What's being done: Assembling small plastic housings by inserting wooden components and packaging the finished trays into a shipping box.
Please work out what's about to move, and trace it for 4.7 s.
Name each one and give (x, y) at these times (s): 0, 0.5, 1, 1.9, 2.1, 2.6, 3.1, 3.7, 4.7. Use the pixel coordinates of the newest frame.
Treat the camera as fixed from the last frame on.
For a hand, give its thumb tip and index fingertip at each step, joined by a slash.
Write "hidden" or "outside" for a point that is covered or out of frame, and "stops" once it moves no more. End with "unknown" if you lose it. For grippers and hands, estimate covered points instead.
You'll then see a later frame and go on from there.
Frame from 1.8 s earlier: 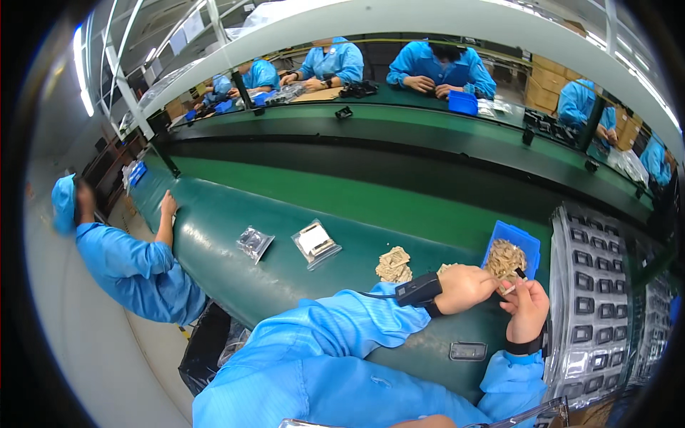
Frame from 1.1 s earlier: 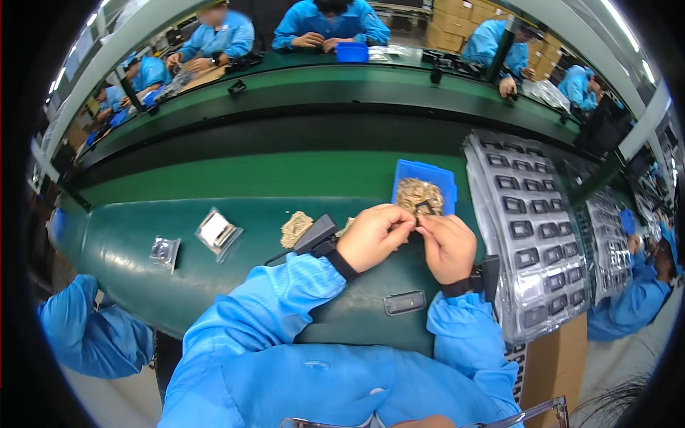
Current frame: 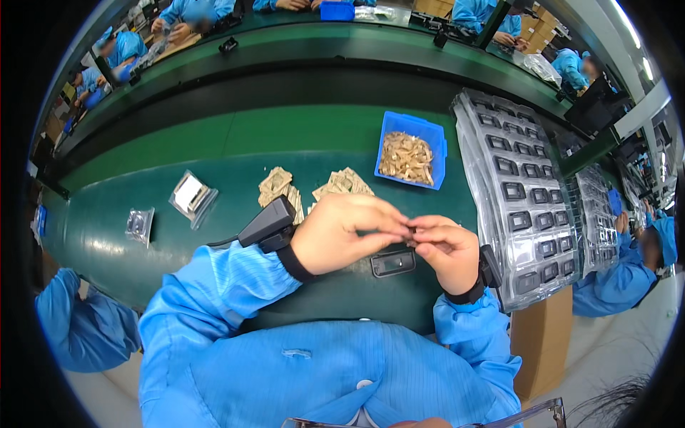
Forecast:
black plastic housing: (393, 263) (391, 267) (393, 267) (386, 259) (384, 261) (385, 264) (411, 180) (412, 174) (406, 175)
thin black adhesive gasket: (411, 231) (388, 256) (389, 256) hidden hidden hidden hidden hidden hidden
left hand: (390, 239)/(400, 230) (365, 282)/(381, 262) (369, 282)/(382, 263) (377, 247)/(388, 223) (368, 256)/(381, 230) (369, 248)/(381, 239) (409, 179)/(411, 162) (395, 164)/(392, 160) (392, 164)/(392, 159)
right hand: (414, 251)/(415, 236) (402, 281)/(405, 256) (401, 282)/(405, 252) (403, 256)/(406, 236) (394, 258)/(394, 233) (389, 243)/(395, 248) (423, 186)/(431, 172) (425, 185)/(427, 178) (402, 204)/(412, 180)

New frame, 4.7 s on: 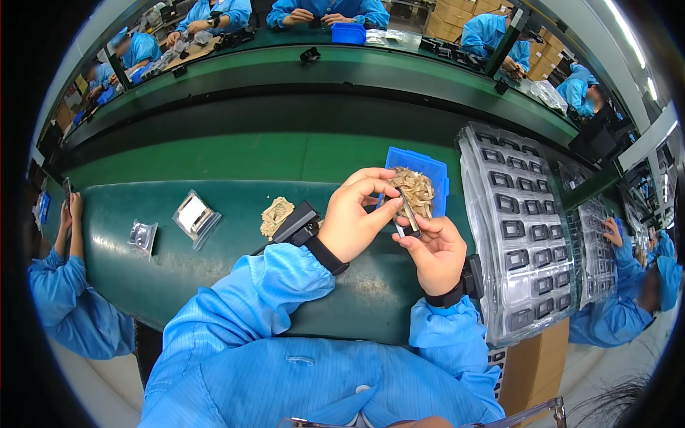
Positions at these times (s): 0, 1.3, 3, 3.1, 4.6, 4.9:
black plastic housing: (407, 213) (420, 224) (412, 231) (415, 226) (429, 200) (416, 203)
left hand: (394, 201)/(394, 196) (417, 227)/(426, 211) (409, 217)/(409, 210) (409, 216)/(409, 209) (378, 191)/(379, 186) (386, 199)/(390, 193)
right hand: (402, 241)/(413, 219) (438, 225)/(431, 219) (425, 224)/(427, 212) (426, 224)/(428, 211) (425, 229)/(432, 200) (419, 230)/(427, 200)

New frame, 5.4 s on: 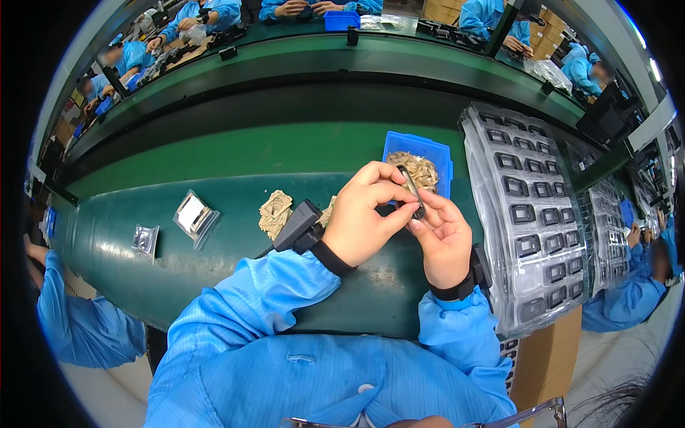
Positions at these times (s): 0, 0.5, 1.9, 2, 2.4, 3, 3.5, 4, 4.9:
black plastic housing: (411, 192) (411, 194) (414, 190) (413, 189) (436, 182) (421, 216) (423, 218) (423, 218) (412, 231)
left hand: (410, 209)/(412, 198) (409, 213)/(411, 206) (409, 204)/(408, 196) (409, 204)/(407, 196) (377, 169)/(374, 161) (415, 202)/(423, 188) (415, 218)/(423, 200) (415, 217)/(421, 202) (406, 219)/(389, 220)
right hand: (411, 224)/(419, 189) (410, 226)/(417, 194) (413, 221)/(420, 190) (411, 221)/(419, 190) (432, 211)/(445, 182) (438, 207)/(434, 201) (438, 210)/(434, 205) (438, 209)/(434, 206) (445, 207)/(415, 207)

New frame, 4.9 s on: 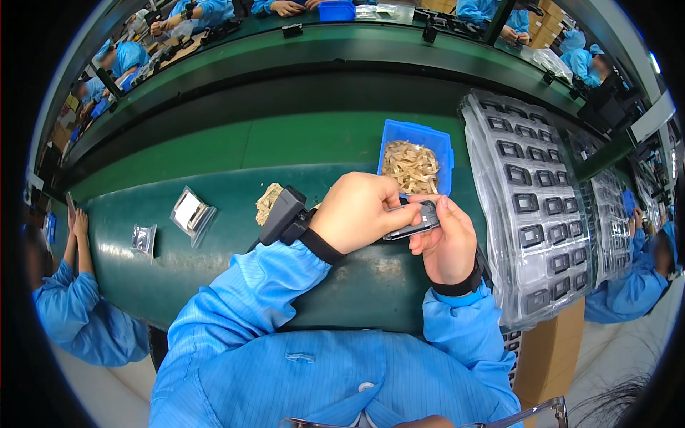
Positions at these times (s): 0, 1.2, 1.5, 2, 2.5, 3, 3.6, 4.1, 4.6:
black plastic housing: (413, 221) (400, 237) (441, 285) (535, 268) stops
black plastic housing: (536, 301) (536, 301) (536, 301) (536, 301) (547, 317) (437, 324) (395, 274) stops
adhesive gasket with tan paper backing: hidden hidden hidden hidden hidden hidden hidden (345, 199) (375, 213)
left hand: (406, 209)/(389, 210) (413, 219)/(405, 218) (424, 276)/(422, 258) (404, 330)/(411, 321) (392, 256)/(394, 252) (379, 262)/(382, 252) (333, 198)/(338, 184) (322, 196)/(325, 179) (347, 209)/(350, 199)
right hand: (447, 196)/(416, 197) (427, 210)/(421, 214) (482, 264)/(480, 265) (552, 279)/(558, 281) (528, 330)/(547, 314) (431, 312)/(443, 315) (362, 221)/(369, 219) (373, 208)/(378, 213) (410, 227)/(417, 225)

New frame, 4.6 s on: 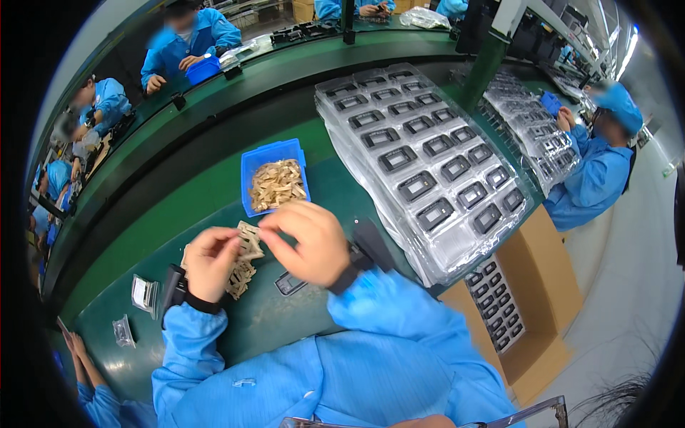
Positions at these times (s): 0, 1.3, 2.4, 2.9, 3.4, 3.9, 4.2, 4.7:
black plastic housing: (435, 214) (358, 306) (293, 310) (289, 320) (277, 323) (426, 211) (447, 196) (445, 201)
adhesive gasket with tan paper backing: (248, 238) (300, 324) (276, 350) (276, 361) (281, 335) (285, 313) (275, 264) (264, 185)
left hand: (237, 243)/(236, 235) (300, 318)/(308, 289) (290, 350)/(280, 327) (286, 357)/(278, 341) (281, 358)/(271, 337) (280, 302)/(285, 287) (282, 295)/(288, 286) (255, 195)/(247, 175)
right hand: (266, 237)/(270, 232) (346, 319)/(373, 313) (292, 327)/(320, 260) (276, 342)/(282, 267) (271, 341)/(289, 283) (428, 206)/(437, 184) (452, 188)/(465, 181) (383, 209)/(390, 191)

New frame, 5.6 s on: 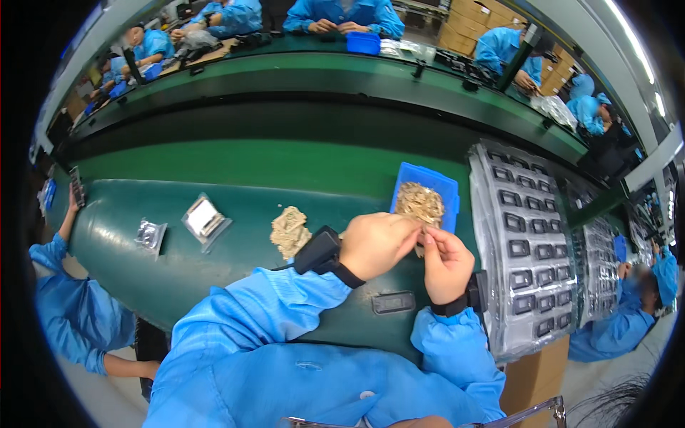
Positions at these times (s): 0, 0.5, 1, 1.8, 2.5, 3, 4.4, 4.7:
adhesive gasket with tan paper backing: (422, 238) (424, 233) (441, 217) (437, 221) (445, 225) (435, 249) (388, 297) (392, 297)
left hand: (416, 235)/(418, 226) (410, 214)/(408, 209) (413, 223)/(419, 210) (426, 240)/(423, 234) (402, 210)/(403, 204) (425, 263)/(423, 250) (377, 297)/(383, 285) (378, 301)/(384, 284)
right hand: (427, 238)/(426, 227) (432, 232)/(430, 226) (443, 228)/(447, 214) (432, 241)/(432, 227) (448, 233)/(448, 224) (426, 265)/(430, 249) (380, 323)/(399, 299) (396, 317)/(408, 297)

